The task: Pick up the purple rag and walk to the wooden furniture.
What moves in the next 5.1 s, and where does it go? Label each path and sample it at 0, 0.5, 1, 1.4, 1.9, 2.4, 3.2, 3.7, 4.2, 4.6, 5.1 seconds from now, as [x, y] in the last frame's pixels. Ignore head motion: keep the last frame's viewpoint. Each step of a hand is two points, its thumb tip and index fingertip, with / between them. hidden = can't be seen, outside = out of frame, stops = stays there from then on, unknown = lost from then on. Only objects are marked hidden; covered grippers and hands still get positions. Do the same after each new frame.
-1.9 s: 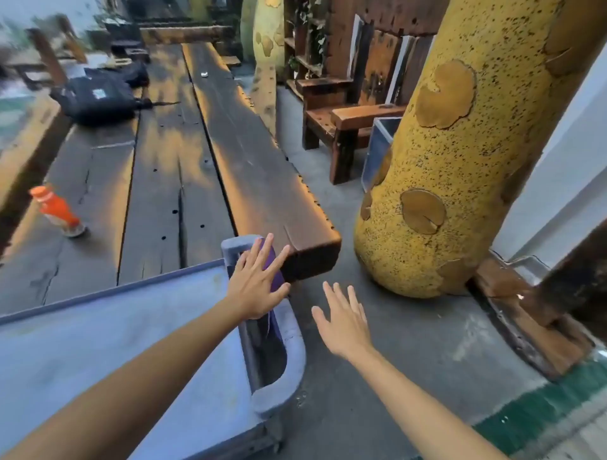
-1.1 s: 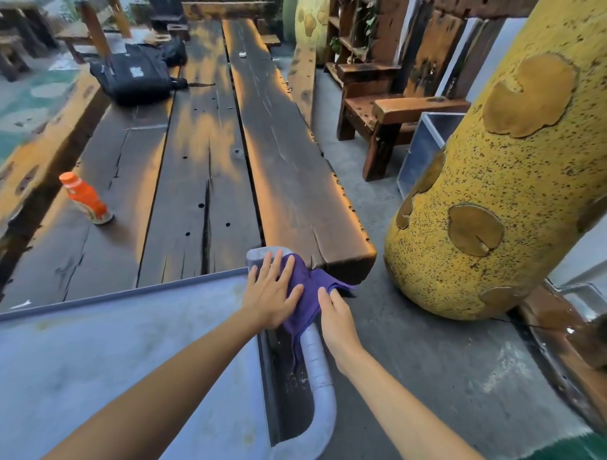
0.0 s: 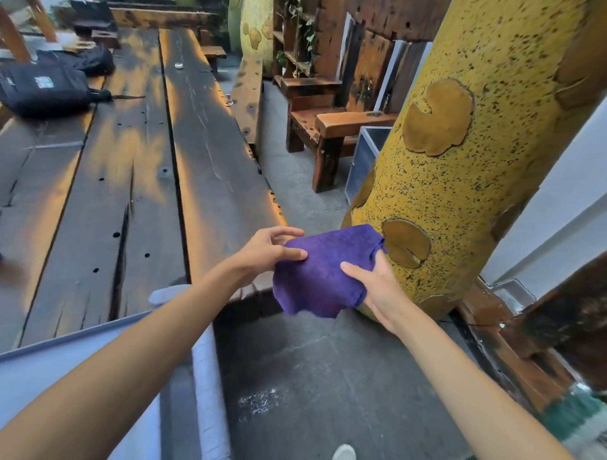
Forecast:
purple rag: [324, 271] [401, 251] [366, 199] [353, 164] [339, 136] [330, 117] [318, 76] [319, 58] [312, 45] [309, 22] [316, 14]
left hand: [305, 258]/[305, 239] [360, 247]/[363, 238] [334, 211]/[337, 209] [327, 173]/[326, 173] [314, 147]/[314, 147] [310, 127]/[314, 130] [306, 84]/[308, 86] [308, 68]/[309, 70] [304, 54]/[305, 56] [305, 30]/[306, 31] [317, 15]/[318, 16]
right hand: [339, 266]/[348, 242] [406, 248]/[410, 237] [367, 219]/[368, 209] [358, 178]/[356, 180] [347, 146]/[347, 151] [342, 129]/[342, 134] [335, 90]/[336, 92] [333, 73]/[333, 76] [326, 59]/[323, 57] [324, 36]/[322, 35] [331, 23]/[331, 24]

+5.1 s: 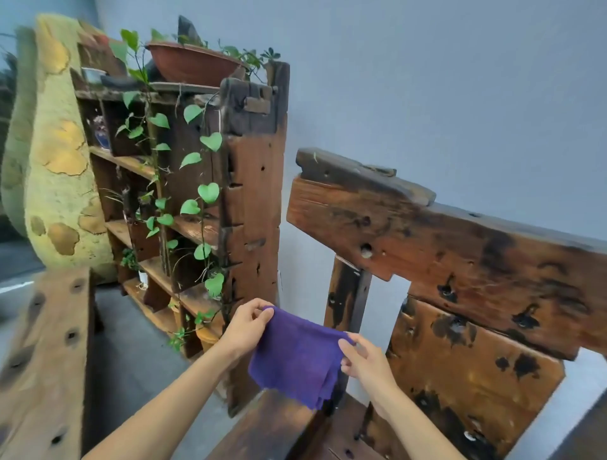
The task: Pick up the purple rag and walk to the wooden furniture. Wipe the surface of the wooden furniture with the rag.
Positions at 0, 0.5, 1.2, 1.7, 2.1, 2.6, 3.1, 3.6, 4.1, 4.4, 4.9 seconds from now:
purple rag: [297, 359] [286, 291] [278, 268] [288, 290] [281, 309] [276, 302] [297, 281] [295, 244] [309, 174] [327, 172] [330, 188]
left hand: [268, 310]/[275, 315] [258, 275]/[260, 269] [279, 242]/[277, 247] [269, 247]/[266, 249] [277, 252]/[281, 254] [270, 262]/[274, 264] [270, 238]/[283, 235] [278, 206]/[285, 195] [278, 153]/[281, 150] [294, 112]/[292, 115] [335, 142]/[338, 150]
right hand: [341, 340]/[338, 336] [296, 267]/[297, 268] [307, 253]/[296, 252] [348, 284]/[344, 285] [319, 311]/[315, 315] [320, 331]/[321, 329] [347, 280]/[346, 263] [358, 219]/[342, 203] [368, 119]/[363, 116] [395, 110]/[398, 109] [327, 148]/[327, 156]

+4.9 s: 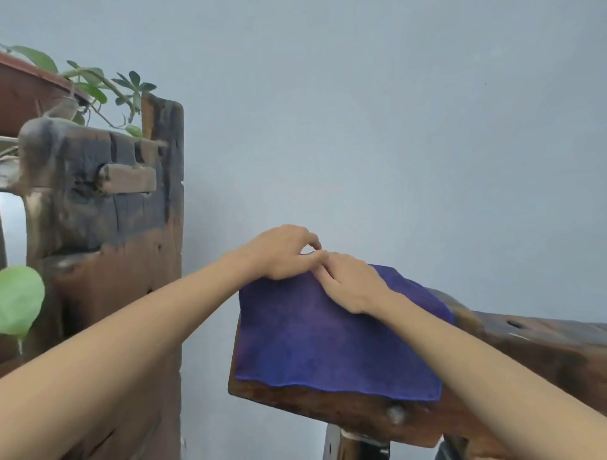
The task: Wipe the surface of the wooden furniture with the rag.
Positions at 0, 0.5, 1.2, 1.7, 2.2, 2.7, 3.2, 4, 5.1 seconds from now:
purple rag: [332, 332] [364, 335] [424, 351] [489, 368] [571, 385] outside outside outside outside
left hand: [324, 250]/[316, 257] [374, 273]/[350, 264] [425, 353]/[410, 281] [489, 373]/[454, 303] [574, 391]/[521, 314] outside/[597, 311] outside outside outside
right hand: [310, 261]/[303, 270] [364, 289]/[362, 261] [444, 355]/[441, 285] [522, 380]/[487, 321] [606, 388]/[582, 335] outside outside outside outside

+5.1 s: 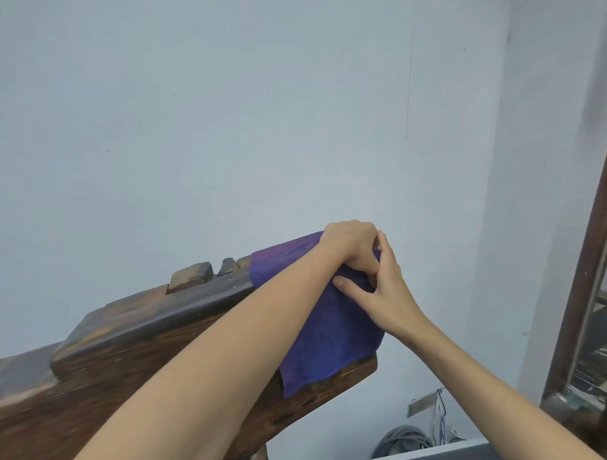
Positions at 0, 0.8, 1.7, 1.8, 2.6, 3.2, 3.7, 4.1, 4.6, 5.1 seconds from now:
purple rag: [324, 318] [275, 338] [27, 443] outside outside hidden hidden hidden outside hidden
left hand: [376, 271]/[372, 257] [192, 328]/[198, 272] outside outside outside unknown
right hand: [335, 279]/[376, 228] [236, 305]/[251, 264] outside outside outside outside unknown

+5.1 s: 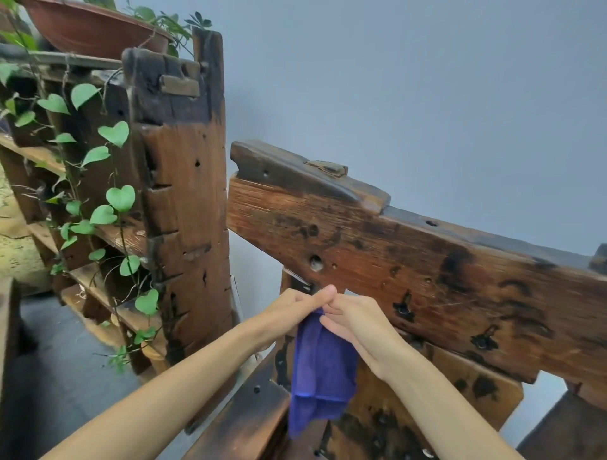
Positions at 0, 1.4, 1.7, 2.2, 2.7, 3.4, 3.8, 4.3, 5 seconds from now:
purple rag: [322, 370] [259, 229] [269, 164] [258, 218] [264, 163] [302, 235] [254, 216] [334, 193] [317, 191]
left hand: [335, 291]/[333, 324] [232, 169]/[254, 185] [238, 173]/[262, 186] [239, 180]/[262, 193] [238, 182]/[259, 197] [269, 126]/[271, 146] [264, 121]/[271, 147] [268, 137]/[267, 149] [328, 151]/[326, 166]
right hand: [323, 306]/[309, 303] [242, 237]/[240, 215] [251, 158]/[255, 139] [247, 223]/[238, 207] [235, 127]/[251, 133] [294, 229]/[302, 216] [247, 216]/[241, 193] [328, 165]/[336, 165] [299, 182]/[321, 164]

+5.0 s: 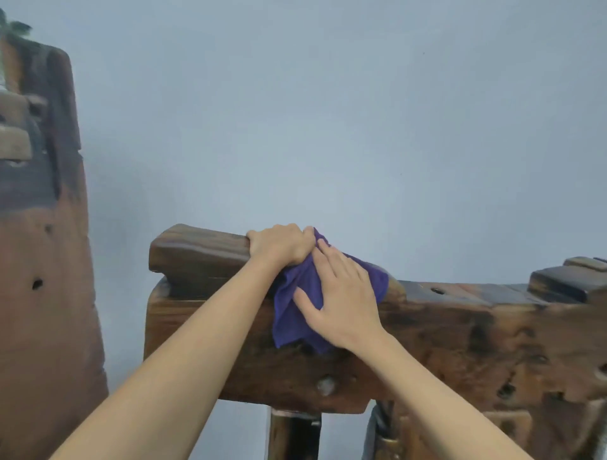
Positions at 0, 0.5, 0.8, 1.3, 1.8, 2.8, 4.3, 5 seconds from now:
purple rag: [324, 292] [455, 301] [422, 303] [488, 301] [428, 320] [504, 382] [472, 310] [523, 317]
left hand: [306, 230]/[295, 246] [304, 238]/[287, 247] [327, 246]/[309, 247] [326, 248]/[311, 249] [326, 248]/[309, 250] [325, 245]/[308, 248] [430, 267]/[415, 268] [459, 282]/[422, 287]
right hand: [298, 286]/[309, 250] [439, 278]/[436, 286] [405, 281]/[393, 288] [471, 292]/[471, 286] [414, 322]/[414, 293] [493, 390]/[484, 380] [455, 289]/[436, 292] [497, 311]/[485, 287]

